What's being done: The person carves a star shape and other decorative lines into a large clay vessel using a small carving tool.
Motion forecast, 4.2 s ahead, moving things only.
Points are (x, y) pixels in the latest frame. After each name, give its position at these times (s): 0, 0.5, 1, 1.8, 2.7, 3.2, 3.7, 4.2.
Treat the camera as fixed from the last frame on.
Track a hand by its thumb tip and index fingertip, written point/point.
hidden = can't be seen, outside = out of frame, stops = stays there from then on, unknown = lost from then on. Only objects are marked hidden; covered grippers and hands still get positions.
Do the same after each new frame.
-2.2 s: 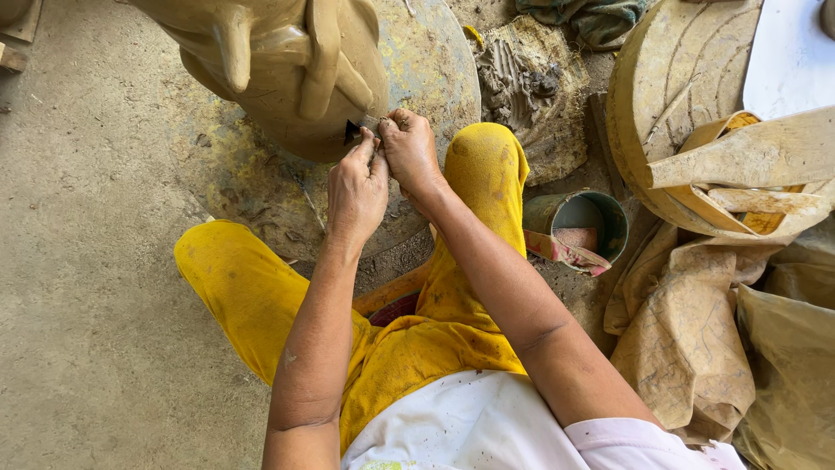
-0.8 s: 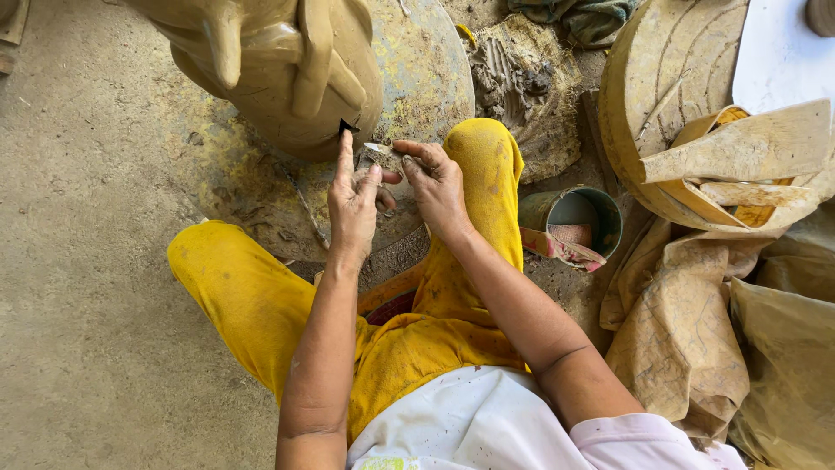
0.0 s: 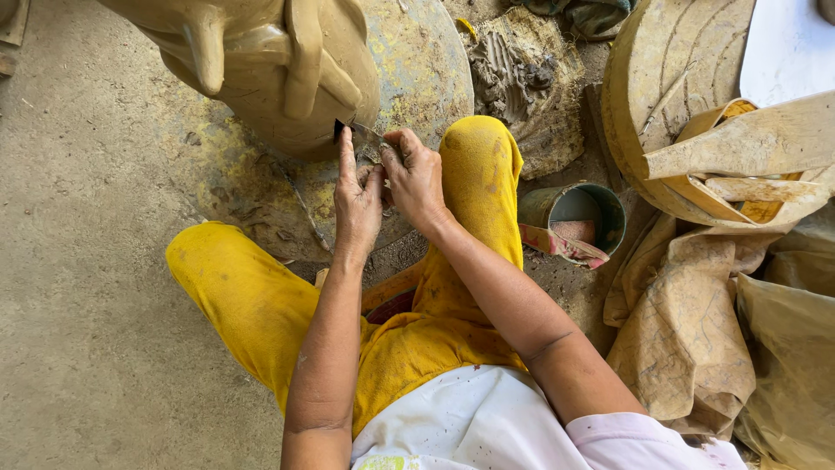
small carving knife: (373, 140) (370, 136) (364, 137) (367, 149) (359, 141) (353, 139) (361, 161) (369, 184)
left hand: (380, 167)/(343, 126) (374, 164)/(341, 128) (364, 164)/(339, 123) (364, 174)/(333, 135) (369, 168)/(331, 130) (370, 227)/(352, 199) (346, 221)/(327, 197) (350, 255)/(312, 210)
right hand: (386, 147)/(385, 140) (378, 146)/(379, 142) (365, 143)/(366, 142) (378, 154)/(372, 155) (366, 165)/(375, 166) (362, 158)/(367, 161) (371, 212)/(361, 208) (385, 198)/(376, 174)

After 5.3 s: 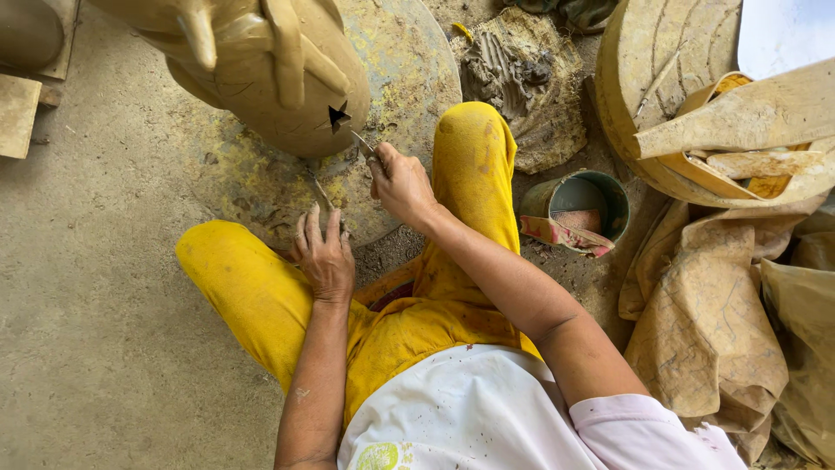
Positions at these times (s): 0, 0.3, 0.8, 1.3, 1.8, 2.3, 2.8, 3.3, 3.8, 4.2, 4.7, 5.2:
small carving knife: (368, 150) (358, 140) (351, 133) (346, 129) (344, 129) (338, 131) (351, 132) (365, 162) (377, 187) (377, 163) (352, 148) (349, 144)
left hand: (345, 238)/(336, 215) (358, 241)/(331, 214) (359, 242)/(333, 215) (360, 244)/(334, 214) (361, 244)/(336, 214) (354, 222)/(317, 195) (367, 234)/(326, 191) (333, 215)/(310, 192) (337, 234)/(283, 217) (332, 244)/(287, 207) (357, 242)/(353, 215) (358, 247)/(350, 217)
right hand: (376, 160)/(378, 169) (367, 147)/(358, 158) (360, 137)/(354, 150) (354, 132)/(350, 146) (350, 135)/(346, 148) (340, 134)/(337, 151) (358, 140)/(352, 152) (360, 195)/(356, 205) (387, 194)/(391, 205) (394, 175)/(397, 178) (369, 166)/(371, 151) (365, 163)/(368, 147)

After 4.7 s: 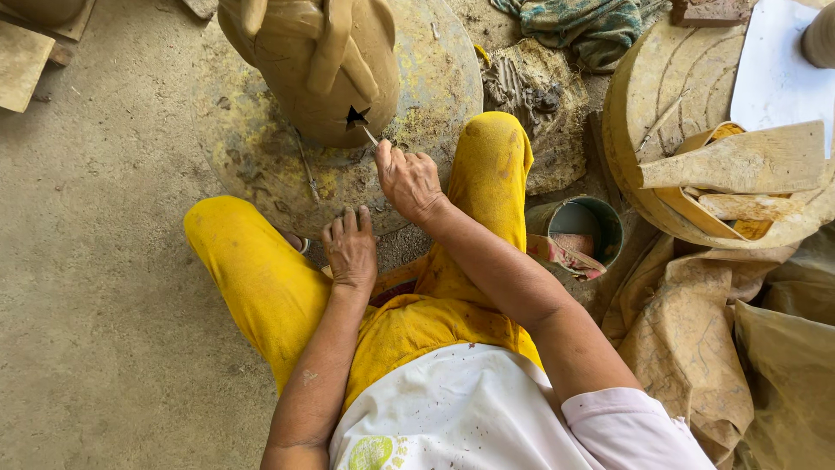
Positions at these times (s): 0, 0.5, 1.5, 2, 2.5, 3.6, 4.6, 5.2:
small carving knife: (372, 138) (369, 135) (366, 127) (365, 128) (374, 133) (375, 149) (484, 172) (493, 162)
left hand: (360, 233)/(361, 205) (360, 237)/(357, 207) (360, 241)/(356, 207) (360, 241)/(356, 209) (360, 240)/(356, 208) (370, 234)/(358, 207) (349, 224)/(302, 188) (325, 212)/(314, 213)
right hand: (385, 158)/(389, 144) (381, 155)/(386, 141) (379, 149)/(384, 130) (375, 145)/(386, 142) (391, 149)/(391, 151) (390, 152)/(392, 162) (490, 181)/(479, 186) (496, 173)/(487, 176)

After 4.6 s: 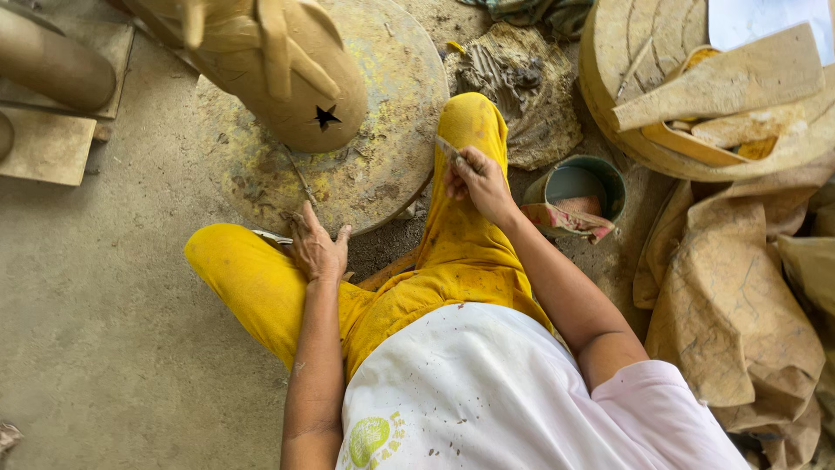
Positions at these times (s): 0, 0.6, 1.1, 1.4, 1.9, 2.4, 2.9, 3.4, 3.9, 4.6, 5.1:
small carving knife: (449, 150) (458, 140) (394, 153) (348, 125) (333, 118) (352, 134) (336, 154) (335, 164) (348, 199) (366, 191) (380, 184)
left hand: (351, 228)/(301, 201) (327, 221)/(319, 223) (339, 229)/(298, 204) (346, 236)/(289, 210) (352, 235)/(293, 209) (347, 234)/(296, 212) (335, 234)/(295, 212) (337, 234)/(297, 212) (333, 242)/(292, 214) (328, 229)/(329, 237) (349, 248)/(297, 216)
right hand: (456, 158)/(448, 165) (464, 149)/(456, 155) (400, 156)/(390, 154) (356, 125)/(355, 118) (340, 119)/(341, 112) (362, 142)/(362, 134) (354, 154)/(353, 154) (348, 165)/(350, 170) (355, 203)/(354, 202) (379, 198)/(375, 201) (389, 190)/(391, 188)

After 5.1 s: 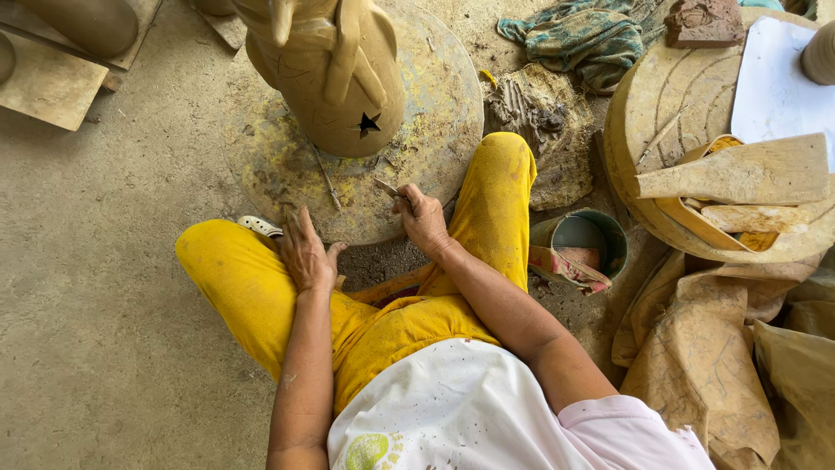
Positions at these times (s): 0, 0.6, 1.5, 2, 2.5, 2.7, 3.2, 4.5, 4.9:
small carving knife: (390, 191) (387, 192) (390, 191) (383, 161) (387, 136) (386, 125) (385, 131) (389, 117) (389, 118)
left hand: (344, 246)/(297, 204) (329, 233)/(282, 218) (331, 235)/(328, 239) (348, 238)/(306, 213) (361, 244)/(312, 211) (359, 245)/(314, 212) (367, 244)/(313, 211) (370, 242)/(316, 210) (366, 224)/(317, 193)
right hand: (398, 198)/(400, 197) (397, 200)/(399, 198) (398, 200)/(397, 199) (392, 171)/(390, 181) (390, 148)/(400, 153) (392, 134)/(401, 146) (393, 134)/(387, 140) (397, 127)/(397, 139) (396, 126)/(395, 136)

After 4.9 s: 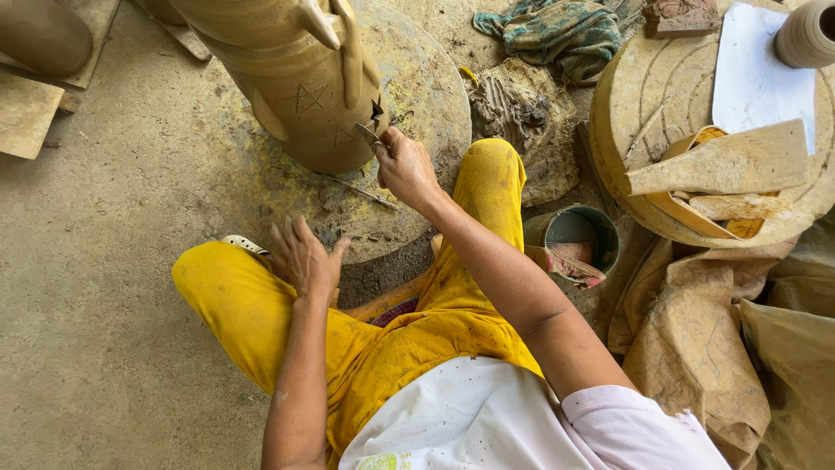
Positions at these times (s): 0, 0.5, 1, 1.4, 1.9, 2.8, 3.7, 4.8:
left hand: (351, 243)/(296, 215) (354, 196)/(288, 155) (358, 201)/(296, 154) (360, 204)/(298, 156) (362, 204)/(298, 154) (346, 138)/(258, 128) (343, 142)/(268, 128) (341, 143)/(278, 129)

